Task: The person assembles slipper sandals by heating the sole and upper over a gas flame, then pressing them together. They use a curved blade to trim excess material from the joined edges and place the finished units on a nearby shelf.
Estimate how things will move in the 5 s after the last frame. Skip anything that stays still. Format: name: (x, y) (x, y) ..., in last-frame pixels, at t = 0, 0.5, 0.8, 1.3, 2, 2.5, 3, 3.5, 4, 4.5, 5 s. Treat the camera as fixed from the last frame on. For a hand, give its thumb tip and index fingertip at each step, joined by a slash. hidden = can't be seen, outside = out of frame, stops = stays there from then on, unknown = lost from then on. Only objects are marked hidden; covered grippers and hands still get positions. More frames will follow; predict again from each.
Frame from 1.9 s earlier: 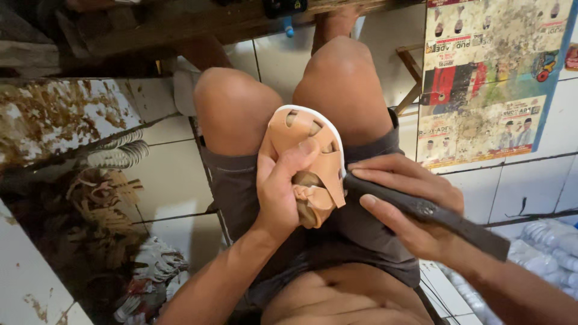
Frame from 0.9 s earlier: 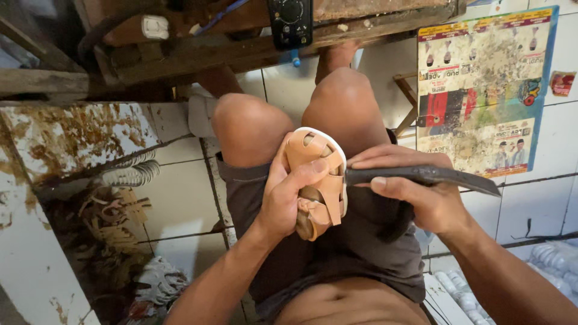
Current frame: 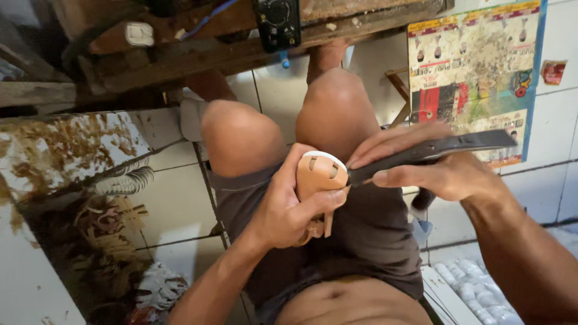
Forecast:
tan sandal with white sole: (321, 188) (334, 186) (330, 186) (226, 137) (252, 199) outside hidden (356, 288) outside outside outside
black cobbler's hammer with curved blade: (429, 153) (438, 138) (430, 148) (437, 181) (503, 252) outside outside outside (577, 284) (560, 265) outside
left hand: (336, 194)/(326, 171) (354, 199)/(334, 174) (344, 202)/(328, 179) (241, 195)/(92, 66) (296, 247)/(56, 113) unknown
right hand: (385, 181)/(363, 165) (387, 176)/(362, 165) (378, 177)/(358, 161) (429, 189)/(378, 143) (487, 282)/(442, 193) outside/(477, 275) (485, 311)/(461, 268) (512, 263)/(460, 199) (457, 282)/(448, 248) (461, 278)/(437, 232) (479, 299)/(440, 251)

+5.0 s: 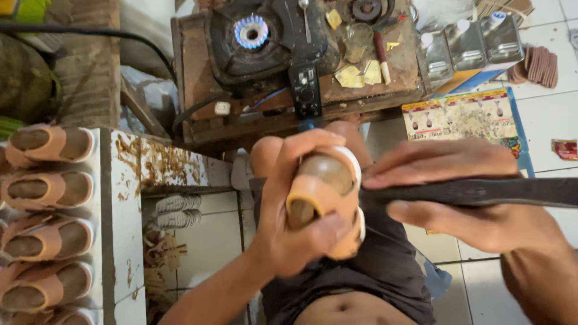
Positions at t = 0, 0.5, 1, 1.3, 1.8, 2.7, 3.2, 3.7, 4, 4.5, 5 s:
tan sandal with white sole: (327, 197) (323, 194) (316, 187) (318, 190) (337, 188) (360, 201) (357, 218) (352, 222) (340, 198) (315, 139) (326, 136)
black cobbler's hammer with curved blade: (470, 192) (404, 193) (393, 181) (403, 171) (431, 170) (438, 182) stops
left hand: (334, 220)/(330, 144) (309, 179)/(315, 155) (317, 184)/(318, 158) (326, 191)/(325, 166) (363, 225)/(334, 158) (381, 233)/(370, 177) (377, 247)/(367, 196) (372, 247)/(364, 194) (310, 183)/(310, 132) (324, 147)/(319, 119) (335, 144)/(324, 116)
right hand: (404, 212)/(379, 186) (375, 199)/(360, 192) (359, 182)/(348, 175) (354, 184)/(344, 174) (417, 169)/(423, 159) (365, 238)/(378, 163) (368, 256)/(363, 186) (361, 259)/(356, 190) (340, 235)/(349, 176) (329, 139)/(327, 92) (325, 133)/(321, 107)

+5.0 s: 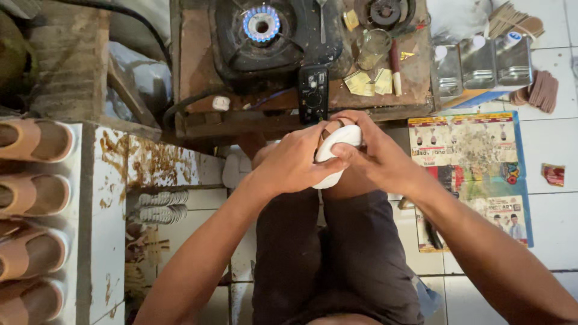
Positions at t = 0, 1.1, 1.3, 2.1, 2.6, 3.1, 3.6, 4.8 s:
tan sandal with white sole: (336, 152) (363, 195) (367, 206) (363, 203) (488, 194) (482, 198) (490, 151) (380, 184)
left hand: (345, 161)/(336, 129) (376, 217)/(354, 159) (375, 229)/(358, 171) (356, 216)/(340, 165) (310, 188)/(310, 160) (308, 187)/(313, 163) (323, 174)/(327, 159) (394, 194)/(385, 165)
right hand: (337, 149)/(335, 119) (359, 211)/(398, 192) (362, 219)/(401, 206) (378, 228)/(399, 202) (471, 191)/(503, 204) (486, 206)/(518, 206) (491, 174)/(476, 160) (397, 195)/(406, 147)

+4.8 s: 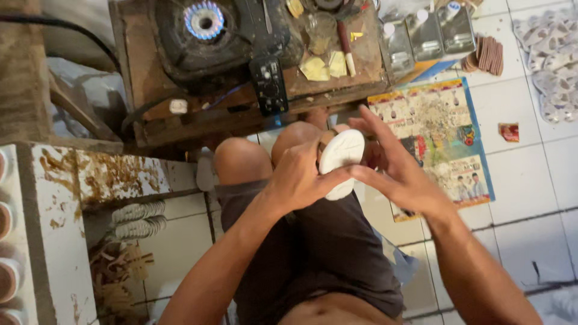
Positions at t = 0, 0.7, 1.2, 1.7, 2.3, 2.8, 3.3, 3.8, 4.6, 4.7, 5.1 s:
tan sandal with white sole: (340, 162) (287, 191) (274, 165) (297, 191) (269, 182) outside outside outside outside outside outside
tan sandal upper on a last: hidden hidden hidden hidden hidden outside outside outside (141, 317) (159, 302) (204, 264)
left hand: (352, 170)/(342, 143) (275, 209)/(278, 164) (264, 177)/(250, 142) (299, 203)/(262, 165) (276, 205)/(200, 175) outside outside outside outside outside outside
right hand: (357, 170)/(359, 124) (336, 192)/(298, 166) (318, 178)/(295, 147) (323, 236)/(308, 165) (293, 221)/(287, 157) (236, 169)/(224, 157) (246, 141)/(235, 131) (230, 183)/(219, 177) (134, 264)/(123, 279) (150, 255)/(139, 276) (191, 215)/(185, 233)

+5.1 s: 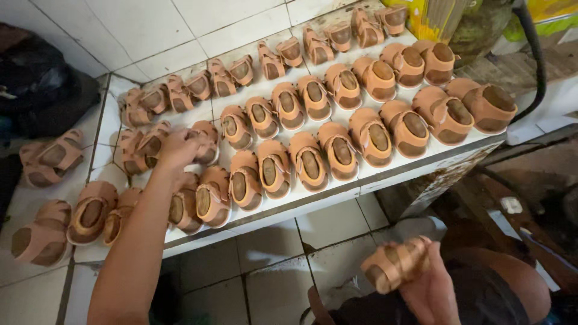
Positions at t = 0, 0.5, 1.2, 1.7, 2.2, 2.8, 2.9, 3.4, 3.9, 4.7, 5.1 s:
tan sandal upper on a last: (397, 264) outside outside outside outside outside outside outside outside outside outside
white sandal sole: hidden hidden hidden hidden hidden hidden (398, 225) outside outside outside outside
left hand: (208, 137)/(205, 135) (344, 234)/(353, 206) outside (447, 235)/(443, 229) (422, 242)/(430, 231) (418, 228)/(422, 217) (418, 218)/(420, 207) outside outside outside outside
right hand: (437, 243)/(408, 237) outside outside outside outside outside outside outside outside outside outside

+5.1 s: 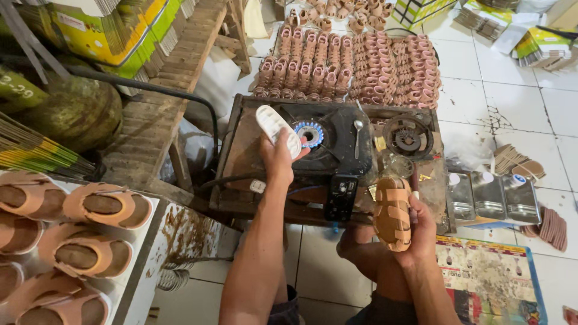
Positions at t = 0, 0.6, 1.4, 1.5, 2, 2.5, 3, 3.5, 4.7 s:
tan sandal upper on a last: (393, 213) (318, 127) (318, 131) (317, 134) (310, 131) (397, 236) (358, 274) (352, 282) outside
white sandal sole: (278, 132) (275, 130) (257, 140) (256, 141) (259, 140) (302, 191) (331, 268) (328, 269) (333, 295)
left hand: (288, 127)/(279, 118) (282, 131)/(277, 121) (241, 130)/(247, 120) (239, 132)/(244, 122) (231, 134)/(248, 120) (271, 169)/(301, 159) (314, 255)/(331, 220) (315, 263)/(330, 235) (309, 310)/(335, 281)
right hand: (414, 198)/(393, 193) (322, 124)/(326, 120) (296, 126)/(312, 128) (297, 122)/(312, 126) (298, 117)/(313, 121) (426, 223)/(388, 205) (347, 299)/(382, 250) (336, 303)/(371, 255) outside/(372, 313)

